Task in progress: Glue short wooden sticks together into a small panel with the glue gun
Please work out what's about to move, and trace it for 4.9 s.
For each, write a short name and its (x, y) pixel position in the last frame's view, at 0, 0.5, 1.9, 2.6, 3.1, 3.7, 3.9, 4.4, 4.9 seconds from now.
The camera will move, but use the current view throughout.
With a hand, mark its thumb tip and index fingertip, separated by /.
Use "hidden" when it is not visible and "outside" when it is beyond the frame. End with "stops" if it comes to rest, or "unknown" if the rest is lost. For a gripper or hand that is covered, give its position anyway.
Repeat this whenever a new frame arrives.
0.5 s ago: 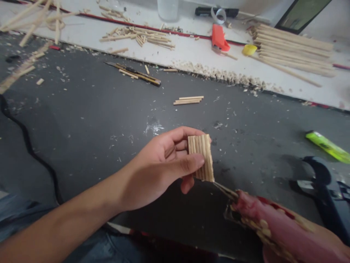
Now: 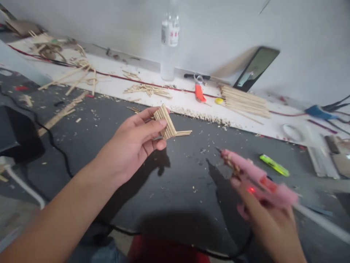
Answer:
wooden stick panel: (165, 122) (153, 114) (160, 152) (162, 152) (162, 153) (163, 152) (163, 152) (164, 172) (163, 172)
short wooden stick: (183, 133) (183, 133) (177, 151) (170, 156) (170, 154) (168, 153) (168, 154) (169, 174) (168, 172)
left hand: (168, 123)/(170, 114) (159, 112)/(155, 108) (164, 153)/(165, 151) (163, 156)/(162, 155) (163, 156)/(162, 155) (160, 156)/(160, 155) (161, 156)/(161, 155) (161, 167)/(165, 159) (156, 180)/(169, 170)

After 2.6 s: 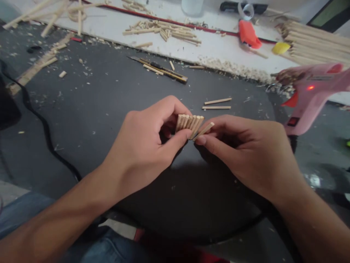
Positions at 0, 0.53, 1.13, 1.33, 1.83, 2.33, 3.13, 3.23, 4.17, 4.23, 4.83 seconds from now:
wooden stick panel: (190, 125) (190, 125) (191, 125) (191, 125) (192, 155) (192, 156) (194, 153) (195, 154) (192, 155) (190, 155) (200, 159)
short wooden stick: (204, 131) (204, 129) (201, 127) (201, 127) (202, 160) (202, 157) (199, 157) (200, 157) (201, 158) (200, 158) (206, 162)
left hand: (191, 130)/(191, 129) (192, 131)/(190, 128) (187, 131)/(188, 129) (187, 131)/(188, 129) (188, 148)/(193, 136) (180, 167)/(203, 154) (182, 170)/(201, 163) (183, 171)/(201, 163) (192, 178)/(187, 147) (195, 177)/(182, 141) (189, 165)/(197, 138)
right hand: (202, 136)/(198, 139) (200, 134)/(197, 138) (199, 135)/(196, 138) (197, 134)/(197, 137) (228, 122)/(228, 129) (209, 169)/(209, 140) (205, 166)/(204, 149) (206, 165)/(204, 151) (218, 159)/(214, 145) (225, 152)/(225, 150) (244, 137)/(246, 156)

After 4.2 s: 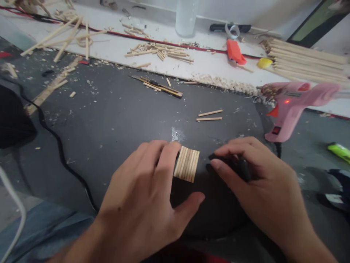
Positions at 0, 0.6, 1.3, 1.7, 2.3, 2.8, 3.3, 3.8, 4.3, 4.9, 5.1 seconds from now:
wooden stick panel: (186, 164) (196, 167) (192, 171) (195, 170) (195, 175) (216, 166) hidden hidden (330, 231) (246, 187) (262, 191)
short wooden stick: (195, 167) (200, 169) (195, 178) (199, 178) (200, 180) (222, 177) hidden hidden outside hidden hidden
left hand: (192, 184)/(179, 151) (186, 173)/(192, 148) (189, 175)/(193, 155) (185, 169)/(188, 167) (196, 178)/(191, 184) (226, 163)/(219, 165) unknown
right hand: (217, 160)/(217, 159) (232, 147)/(235, 163) (247, 156)/(251, 163) (277, 184)/(266, 185) (280, 213)/(275, 215) (281, 204)/(267, 204) (314, 218)/(320, 241) outside outside (283, 205)/(278, 195) (273, 203)/(265, 199)

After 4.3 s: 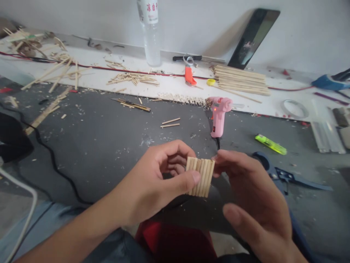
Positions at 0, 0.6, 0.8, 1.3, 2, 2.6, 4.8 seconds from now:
wooden stick panel: (200, 177) (176, 165) (174, 164) (179, 170) (189, 190) (188, 197) (163, 132)
left hand: (202, 176)/(194, 170) (166, 176)/(173, 176) (167, 166)/(168, 164) (181, 174)/(175, 164) (192, 190)/(188, 187) (193, 201)/(189, 199) (162, 130)/(160, 128)
right hand: (220, 194)/(221, 155) (204, 176)/(200, 169) (200, 177)/(195, 174) (194, 196)/(193, 177) (194, 185)/(192, 176) (195, 182)/(194, 190) unknown

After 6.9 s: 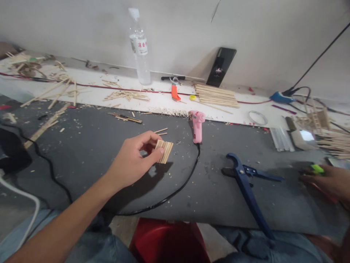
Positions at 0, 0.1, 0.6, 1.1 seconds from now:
green lighter: hidden (315, 168) (234, 121) (234, 121)
wooden stick panel: (163, 152) (164, 152) (179, 158) (188, 182)
red lighter: (327, 194) (305, 186) (241, 132) (241, 132)
left hand: (165, 148)/(162, 148) (166, 148)/(163, 148) (178, 154)/(173, 150) (194, 188)/(184, 174)

